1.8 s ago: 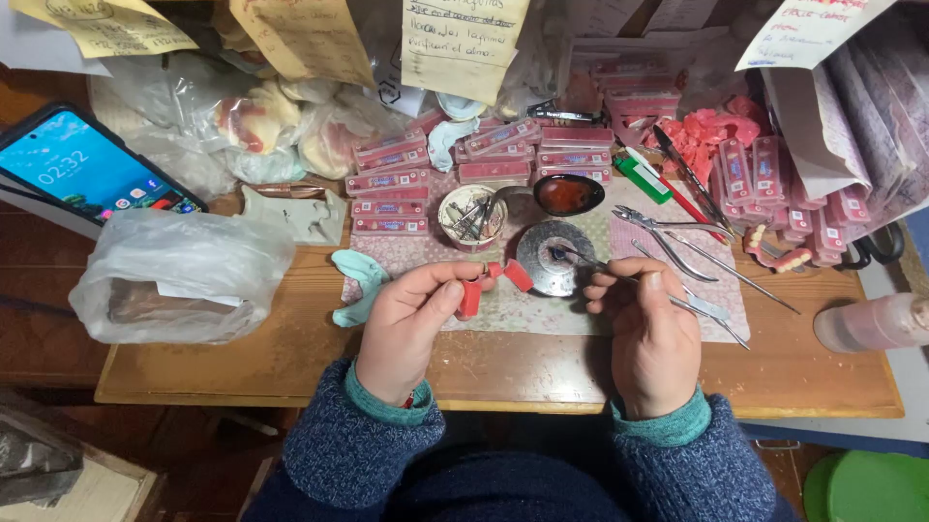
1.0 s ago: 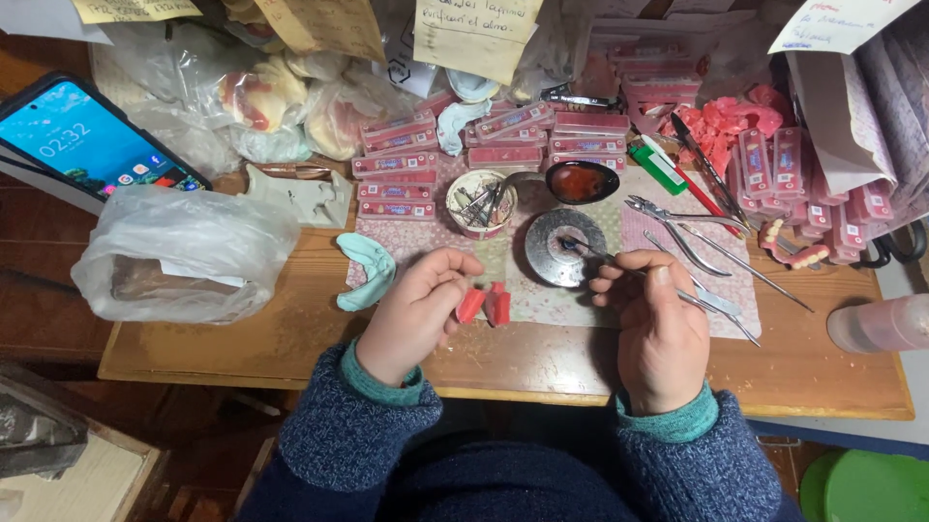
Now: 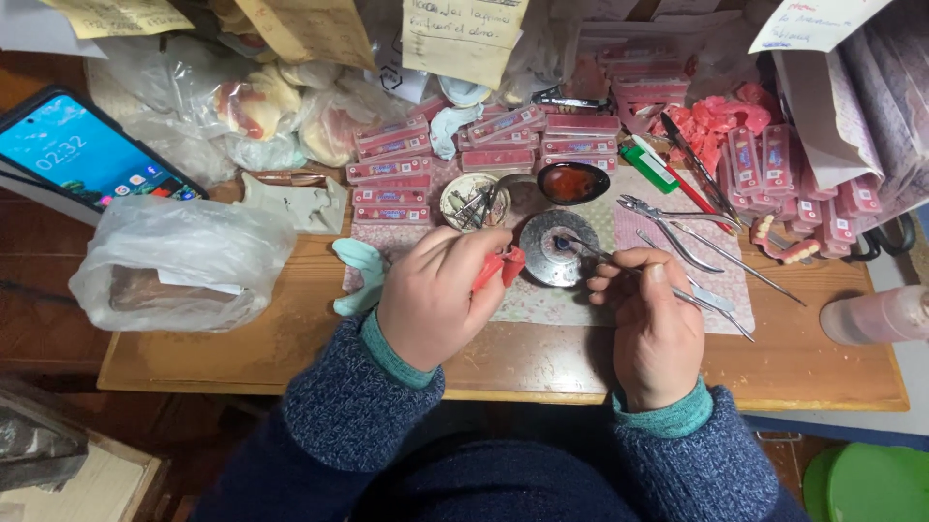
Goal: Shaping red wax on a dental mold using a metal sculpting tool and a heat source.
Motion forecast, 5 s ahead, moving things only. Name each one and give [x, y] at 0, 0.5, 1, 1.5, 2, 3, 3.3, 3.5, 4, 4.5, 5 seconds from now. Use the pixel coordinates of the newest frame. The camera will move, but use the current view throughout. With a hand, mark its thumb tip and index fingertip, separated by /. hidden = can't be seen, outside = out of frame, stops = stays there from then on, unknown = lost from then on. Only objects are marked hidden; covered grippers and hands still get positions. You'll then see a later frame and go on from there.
metal sculpting tool: [631, 273] [628, 275] [625, 278] [604, 315] [594, 323] [599, 321] [597, 332] [594, 334] [598, 334] [622, 282] [626, 278]
left hand: [494, 269]/[500, 234] [497, 273]/[500, 248] [498, 273]/[495, 246] [500, 276]/[503, 247] [499, 274]/[506, 252] [494, 274]/[501, 252] [494, 273]/[499, 252] [494, 272]/[499, 254] [490, 274]/[495, 252] [497, 265]/[490, 242] [497, 260]/[487, 239]
right hand: [660, 265]/[625, 258] [654, 270]/[616, 257] [647, 273]/[612, 260] [619, 324]/[587, 300] [600, 328]/[574, 305] [608, 324]/[584, 301] [603, 336]/[579, 311] [601, 338]/[577, 313] [603, 338]/[580, 315] [639, 278]/[609, 264] [641, 273]/[612, 258]

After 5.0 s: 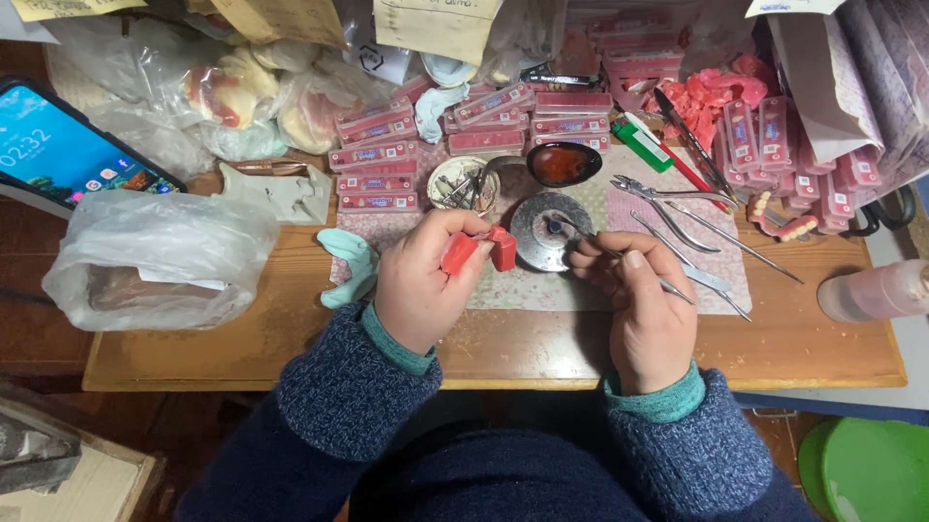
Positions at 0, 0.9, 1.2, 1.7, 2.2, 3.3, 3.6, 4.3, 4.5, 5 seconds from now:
red wax dental mold: [483, 248] [491, 260] [505, 278] [506, 284] [502, 283] stops
metal sculpting tool: [620, 260] [637, 278] [620, 303] [620, 313] [621, 315] [604, 341] [608, 343] [599, 349] stops
left hand: [486, 246]/[475, 224] [496, 259]/[495, 237] [506, 278]/[512, 259] [508, 285]/[514, 267] [507, 283]/[512, 265] [499, 283]/[504, 263] [493, 283]/[506, 268] [494, 284]/[507, 267] [494, 285]/[506, 266] [493, 278]/[500, 260]
right hand: [635, 254]/[605, 239] [654, 276]/[630, 262] [636, 306]/[615, 304] [634, 326]/[616, 321] [638, 330]/[619, 325] [609, 341]/[593, 325] [614, 343]/[597, 328] [600, 348]/[589, 334] [597, 346]/[584, 332] [590, 357]/[583, 338]

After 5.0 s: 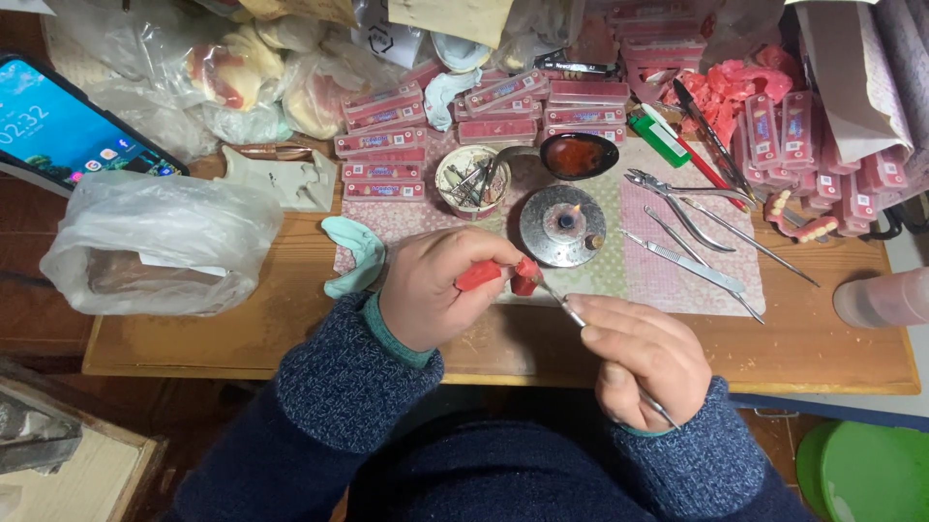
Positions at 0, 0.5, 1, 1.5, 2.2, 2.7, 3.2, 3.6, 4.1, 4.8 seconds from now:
red wax dental mold: [508, 276] [512, 258] [511, 257] [540, 285] [509, 285] [507, 294] [510, 295] [513, 296] stops
metal sculpting tool: [607, 349] [683, 219] [645, 292] [595, 313] [649, 255] stops
left hand: [504, 273]/[512, 254] [511, 263]/[510, 229] [502, 257]/[511, 221] [488, 287]/[496, 246] [474, 287]/[490, 257] [464, 281]/[491, 261] [470, 285]/[494, 265] [474, 288]/[496, 266] [478, 292]/[499, 271] [480, 294]/[503, 272]
right hand: [603, 356]/[595, 336] [685, 221]/[672, 198] [646, 288]/[636, 285] [538, 326]/[581, 324] [647, 250]/[634, 226] [668, 240]/[638, 229] stops

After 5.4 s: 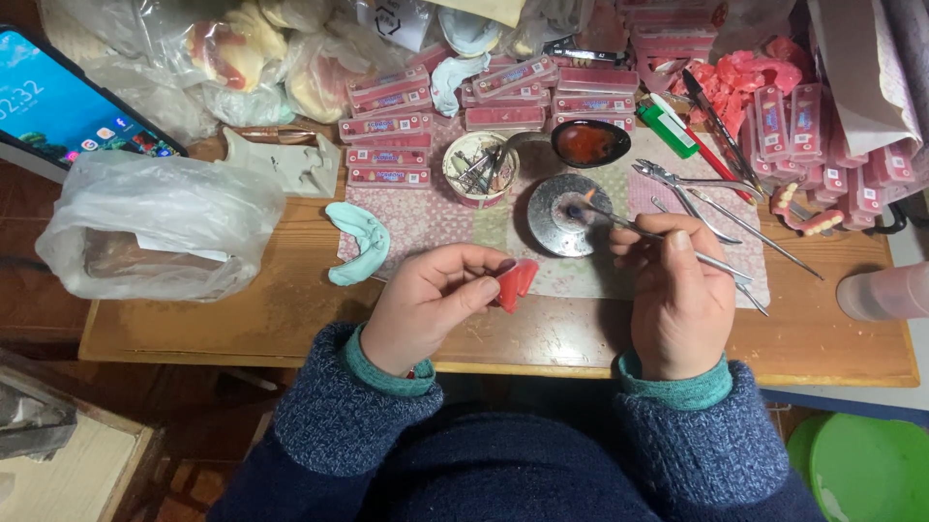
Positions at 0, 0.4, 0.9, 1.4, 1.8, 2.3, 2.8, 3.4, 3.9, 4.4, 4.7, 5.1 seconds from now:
red wax dental mold: [515, 281] [512, 282] [513, 280] [520, 281] [528, 282] [533, 297] [537, 303] [532, 301] [522, 296] [534, 299] [525, 293] [517, 276]
metal sculpting tool: [663, 242] [633, 290] [622, 288] [623, 291] [626, 290] [627, 291] [632, 287] [615, 302] [628, 303] [634, 302] [698, 213] [706, 200]
left hand: [492, 286]/[508, 263] [499, 295]/[513, 272] [501, 296]/[513, 273] [501, 302]/[519, 277] [500, 298]/[521, 276] [502, 302]/[524, 282] [499, 299]/[524, 279] [499, 300]/[521, 278] [499, 300]/[517, 278] [493, 298]/[518, 276] [481, 280]/[505, 261] [470, 268]/[496, 248]
right hand: [680, 235]/[652, 222] [644, 290]/[611, 283] [636, 286]/[604, 283] [642, 288]/[607, 284] [642, 288]/[610, 291] [642, 289]/[613, 286] [653, 285]/[618, 289] [623, 306]/[591, 296] [637, 308]/[608, 304] [644, 306]/[613, 293] [705, 209]/[679, 196] [697, 197]/[675, 178]

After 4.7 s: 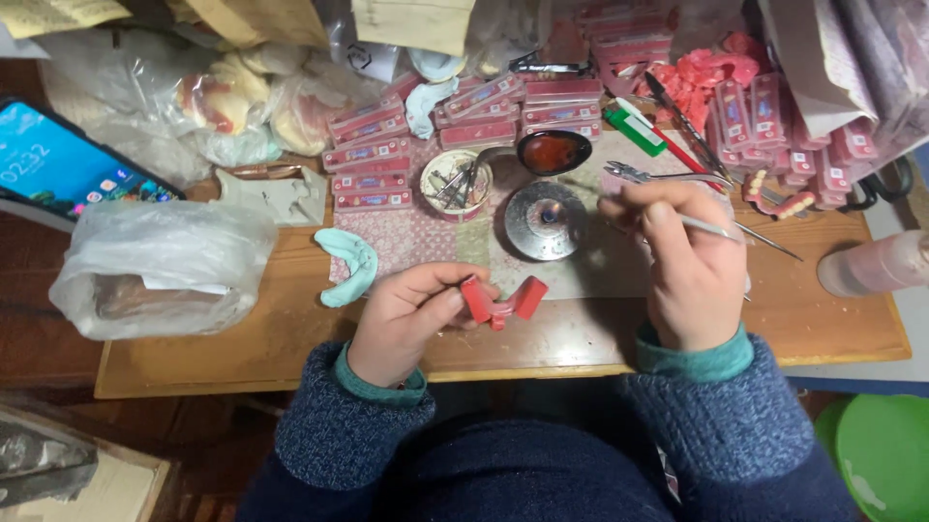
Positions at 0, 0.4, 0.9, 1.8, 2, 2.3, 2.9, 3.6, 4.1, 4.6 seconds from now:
red wax dental mold: [501, 302] [491, 286] [477, 300] [483, 262] [485, 248] stops
metal sculpting tool: [650, 210] [655, 198] [555, 306] [621, 239] [624, 240] [621, 237] stops
left hand: [457, 292]/[480, 272] [445, 282]/[469, 261] [436, 280]/[464, 266] [461, 287]/[458, 276] [466, 271]/[463, 260] [467, 271]/[466, 258] [467, 278]/[464, 265] [465, 272]/[471, 266] stops
right hand: [655, 206]/[632, 196] [646, 196]/[625, 180] [529, 329]/[533, 311] [615, 240]/[601, 210] [629, 231]/[597, 216] [627, 230]/[604, 217] [627, 230]/[603, 218] [633, 226]/[605, 215] stops

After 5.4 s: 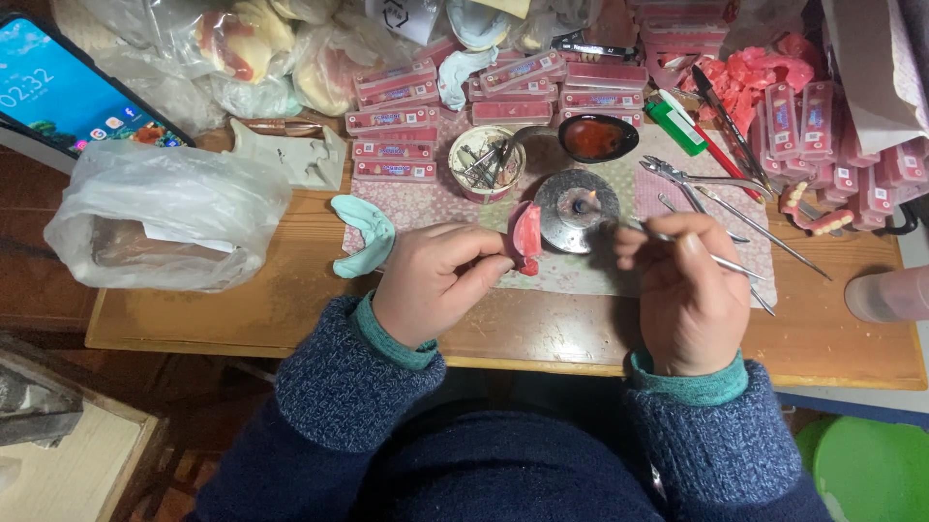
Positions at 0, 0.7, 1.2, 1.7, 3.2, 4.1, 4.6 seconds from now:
red wax dental mold: [525, 242] [532, 252] [532, 253] [535, 257] stops
metal sculpting tool: [682, 246] [624, 294] [624, 296] [627, 297] [632, 303] stops
right hand: [691, 240]/[663, 226] [645, 301]/[613, 295] [647, 302]/[614, 299] [651, 302]/[619, 298] [651, 310]/[617, 304] [652, 309]/[619, 294] [656, 312]/[623, 297]

